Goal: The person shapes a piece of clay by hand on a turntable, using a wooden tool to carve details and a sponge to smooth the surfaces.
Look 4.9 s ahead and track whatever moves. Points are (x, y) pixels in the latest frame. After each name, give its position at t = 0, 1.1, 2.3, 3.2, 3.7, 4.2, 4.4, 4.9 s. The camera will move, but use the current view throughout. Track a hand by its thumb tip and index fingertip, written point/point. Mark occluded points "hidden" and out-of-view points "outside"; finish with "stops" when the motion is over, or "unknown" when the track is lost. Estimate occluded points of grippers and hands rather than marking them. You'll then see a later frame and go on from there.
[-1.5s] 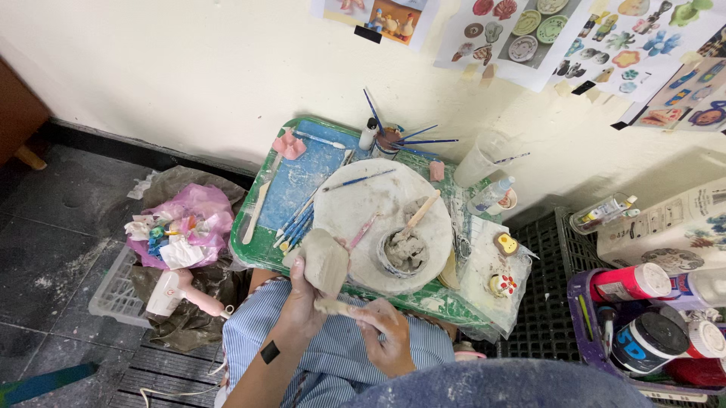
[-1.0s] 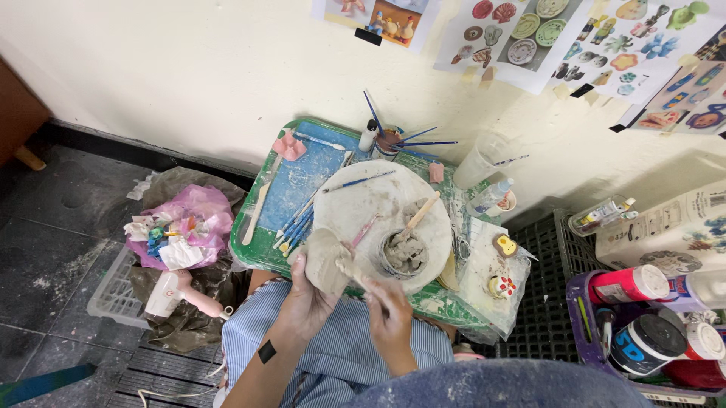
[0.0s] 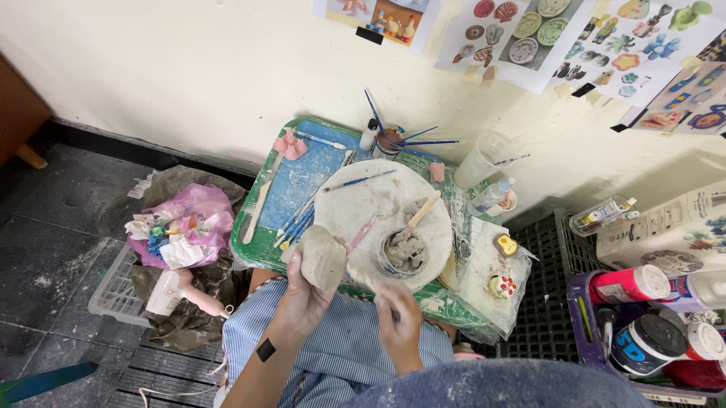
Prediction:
wooden modeling knife: (369, 283) (349, 304) (367, 267) (347, 299) (353, 282) (366, 269) (358, 291) (390, 260)
left hand: (293, 253)/(326, 243) (292, 250)/(330, 241) (304, 252)/(330, 245) (289, 248)/(327, 239) (295, 249)/(333, 244) (296, 247)/(338, 242) (289, 238)/(340, 238) (292, 248)/(337, 240)
right hand: (376, 297)/(376, 286) (361, 316)/(357, 303) (376, 281)/(372, 270) (358, 309)/(353, 300) (360, 292)/(355, 283) (379, 285)/(377, 274) (365, 300)/(362, 290) (383, 274)/(372, 265)

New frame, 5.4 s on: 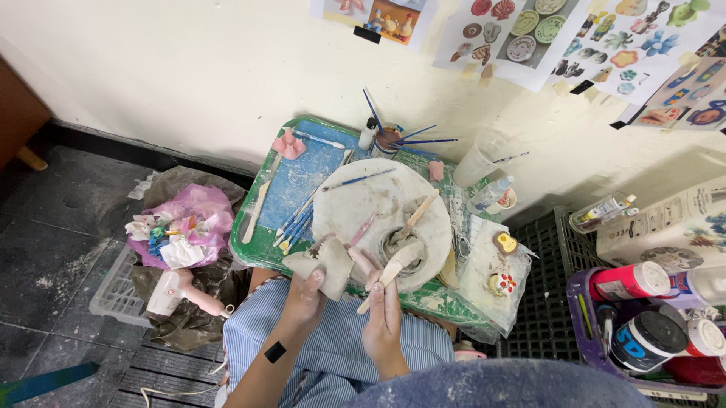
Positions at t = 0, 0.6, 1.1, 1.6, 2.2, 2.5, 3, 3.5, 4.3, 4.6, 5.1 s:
gray clay shark sculpture: (324, 265) (323, 263) (331, 263) (325, 255) (323, 257) (323, 258) (328, 251) (326, 250) (327, 251) stops
wooden modeling knife: (389, 275) (393, 318) (401, 287) (391, 289) (393, 296) (403, 305) (376, 306) (379, 315) (390, 296) (384, 297) (377, 322)
left hand: (321, 272)/(330, 238) (318, 265)/(322, 239) (303, 254)/(336, 248) (321, 256)/(330, 235) (346, 278)/(303, 224) (346, 276)/(299, 222) (335, 253)/(315, 229) (332, 251)/(318, 229) (331, 249)/(325, 240) stops
right hand: (379, 281)/(360, 267) (381, 319)/(373, 323) (386, 288)/(372, 280) (377, 303)/(371, 278) (394, 297)/(386, 271) (407, 299)/(405, 269) (367, 298)/(368, 301) (371, 301)/(363, 297) (385, 287)/(382, 286) (371, 295)/(367, 296) (363, 309)/(371, 303)

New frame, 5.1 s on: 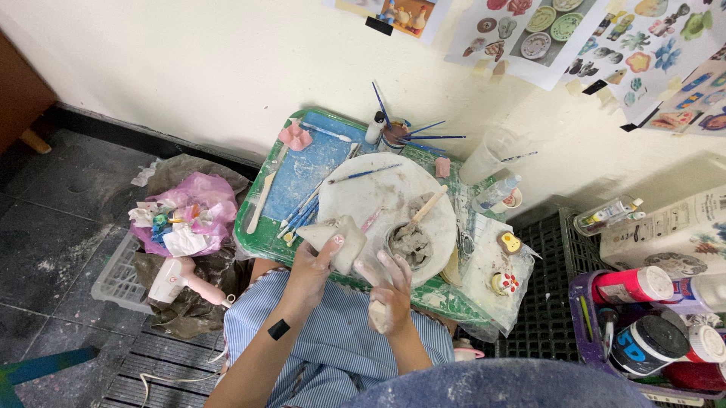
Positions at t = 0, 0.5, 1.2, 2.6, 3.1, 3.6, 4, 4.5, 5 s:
gray clay shark sculpture: (337, 243) (343, 248) (344, 253) (391, 178) (392, 186) stops
wooden modeling knife: (380, 314) (383, 336) (420, 289) (455, 293) (457, 291) (454, 291) (454, 292) (444, 304) (441, 296)
blue-handled sculpting tool: hidden hidden hidden hidden hidden hidden hidden (339, 303) (298, 224)
left hand: (336, 238)/(334, 233) (332, 236)/(346, 236) (326, 228)/(358, 237) (402, 193)/(386, 141) (401, 195)/(385, 139) (321, 329)/(319, 322) (339, 336)/(335, 337) (316, 322)/(317, 317) (286, 231)/(276, 217)
right hand: (367, 300)/(374, 295) (366, 314)/(377, 310) (404, 289)/(397, 285) (462, 289)/(451, 284) (464, 285)/(448, 283) (459, 285)/(447, 274) (460, 285)/(442, 280) (440, 296)/(426, 294) (439, 288)/(428, 287)

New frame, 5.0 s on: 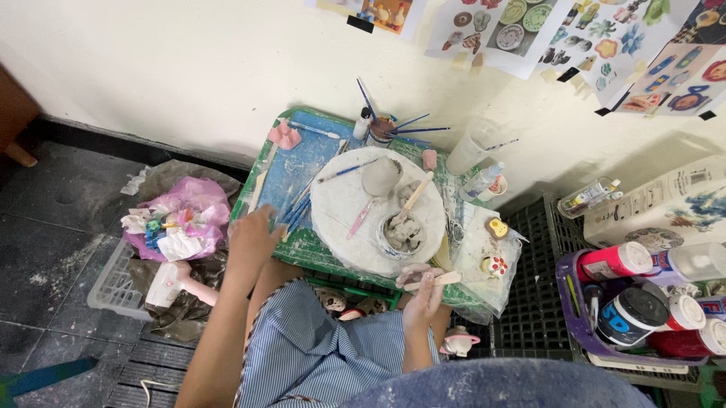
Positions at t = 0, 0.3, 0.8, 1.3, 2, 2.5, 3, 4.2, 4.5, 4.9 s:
wooden modeling knife: (433, 282) (449, 297) (449, 353) (498, 350) (411, 294) (448, 271) (449, 261) (455, 245) (450, 262) (444, 246)
tub of wet clay with a wooden stick: (403, 235) (403, 235) (403, 235) (403, 235) (407, 239) (403, 233) (284, 164) (291, 165) stops
thin blue paintbrush: (346, 171) (346, 171) (346, 171) (346, 171) (346, 171) (346, 171) (346, 171) (346, 171) (346, 171) (348, 251)
left hand: (282, 227)/(272, 215) (287, 269)/(278, 256) (270, 297)/(261, 290) (266, 294)/(247, 276) (411, 266)/(383, 211) (412, 266)/(377, 207) (305, 187)/(249, 139) (351, 258)/(355, 239) (352, 251)/(356, 232) (309, 260)/(309, 249)
right hand: (431, 275)/(420, 275) (432, 284)/(434, 292) (431, 337)/(437, 340) (482, 333)/(481, 336) (414, 283)/(420, 283) (447, 271)/(450, 266) (420, 256)/(434, 259) (435, 244)/(441, 233) (437, 261)/(432, 258) (417, 254)/(421, 259)

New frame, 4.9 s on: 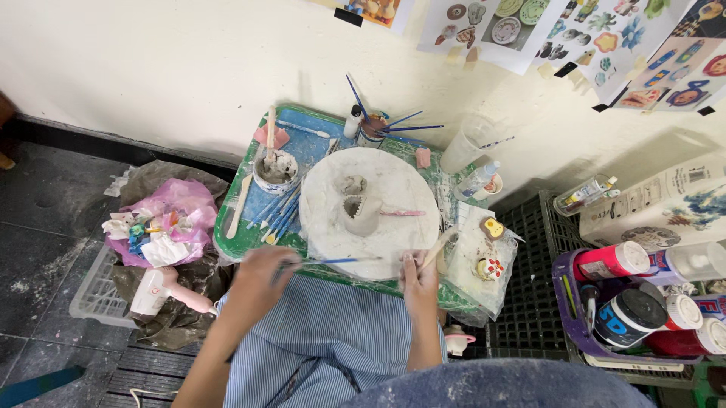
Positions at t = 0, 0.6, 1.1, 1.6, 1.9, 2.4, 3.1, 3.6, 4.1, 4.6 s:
wooden modeling knife: (437, 248) (435, 202) (423, 183) (419, 218) (389, 257) (377, 271) (403, 267) (419, 200) stops
thin blue paintbrush: (336, 261) (351, 169) (396, 228) stops
pink sculpting tool: (402, 213) (411, 198) (405, 193) (409, 218) (409, 218) (409, 218) (409, 218) (409, 218) (409, 218) (333, 240)
small lump of gray clay: (353, 185) (353, 185) (347, 187) (310, 168) (360, 242) (358, 245) (316, 228) (320, 236) (382, 255) (425, 253)
left hand: (296, 270)/(295, 258) (326, 176)/(323, 166) (336, 203)/(346, 179) (316, 182)/(311, 165) (352, 249)/(354, 229) (371, 262)/(356, 230) (320, 239)/(319, 217) (329, 247)/(326, 227) (386, 274)/(382, 228) (326, 253)/(332, 232)
right hand: (410, 257)/(414, 262) (416, 210)/(423, 205) (425, 200)/(410, 210) (415, 233)/(408, 239) (389, 270)/(381, 271) (373, 279)/(369, 276) (408, 281)/(398, 281) (414, 214)/(431, 205) (382, 259)/(391, 232) (448, 236)/(430, 243)

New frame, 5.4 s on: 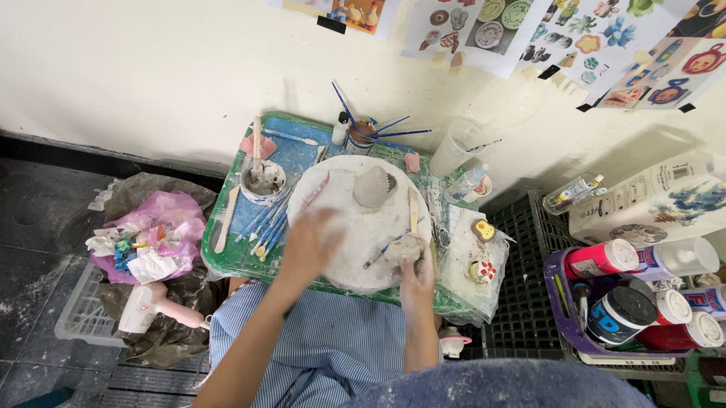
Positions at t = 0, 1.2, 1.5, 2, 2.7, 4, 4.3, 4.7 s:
thin blue paintbrush: (383, 250) (383, 250) (383, 250) (394, 238) (391, 247) hidden hidden hidden
small lump of gray clay: (405, 249) (388, 252) (396, 255) (431, 249) (442, 241) (398, 258) (395, 247) (433, 238)
left hand: (344, 235)/(338, 215) (371, 280)/(372, 252) (370, 269)/(362, 245) (380, 254)/(371, 215) (364, 262)/(347, 212) (352, 270)/(349, 248) (331, 252)/(328, 224) (388, 261)/(383, 238)
right hand: (403, 251)/(412, 233) (374, 257)/(387, 231) (391, 252)/(394, 240) (449, 247)/(436, 239) (422, 235)/(427, 230) (420, 242)/(402, 249) (408, 246)/(404, 223) (451, 229)/(441, 222)

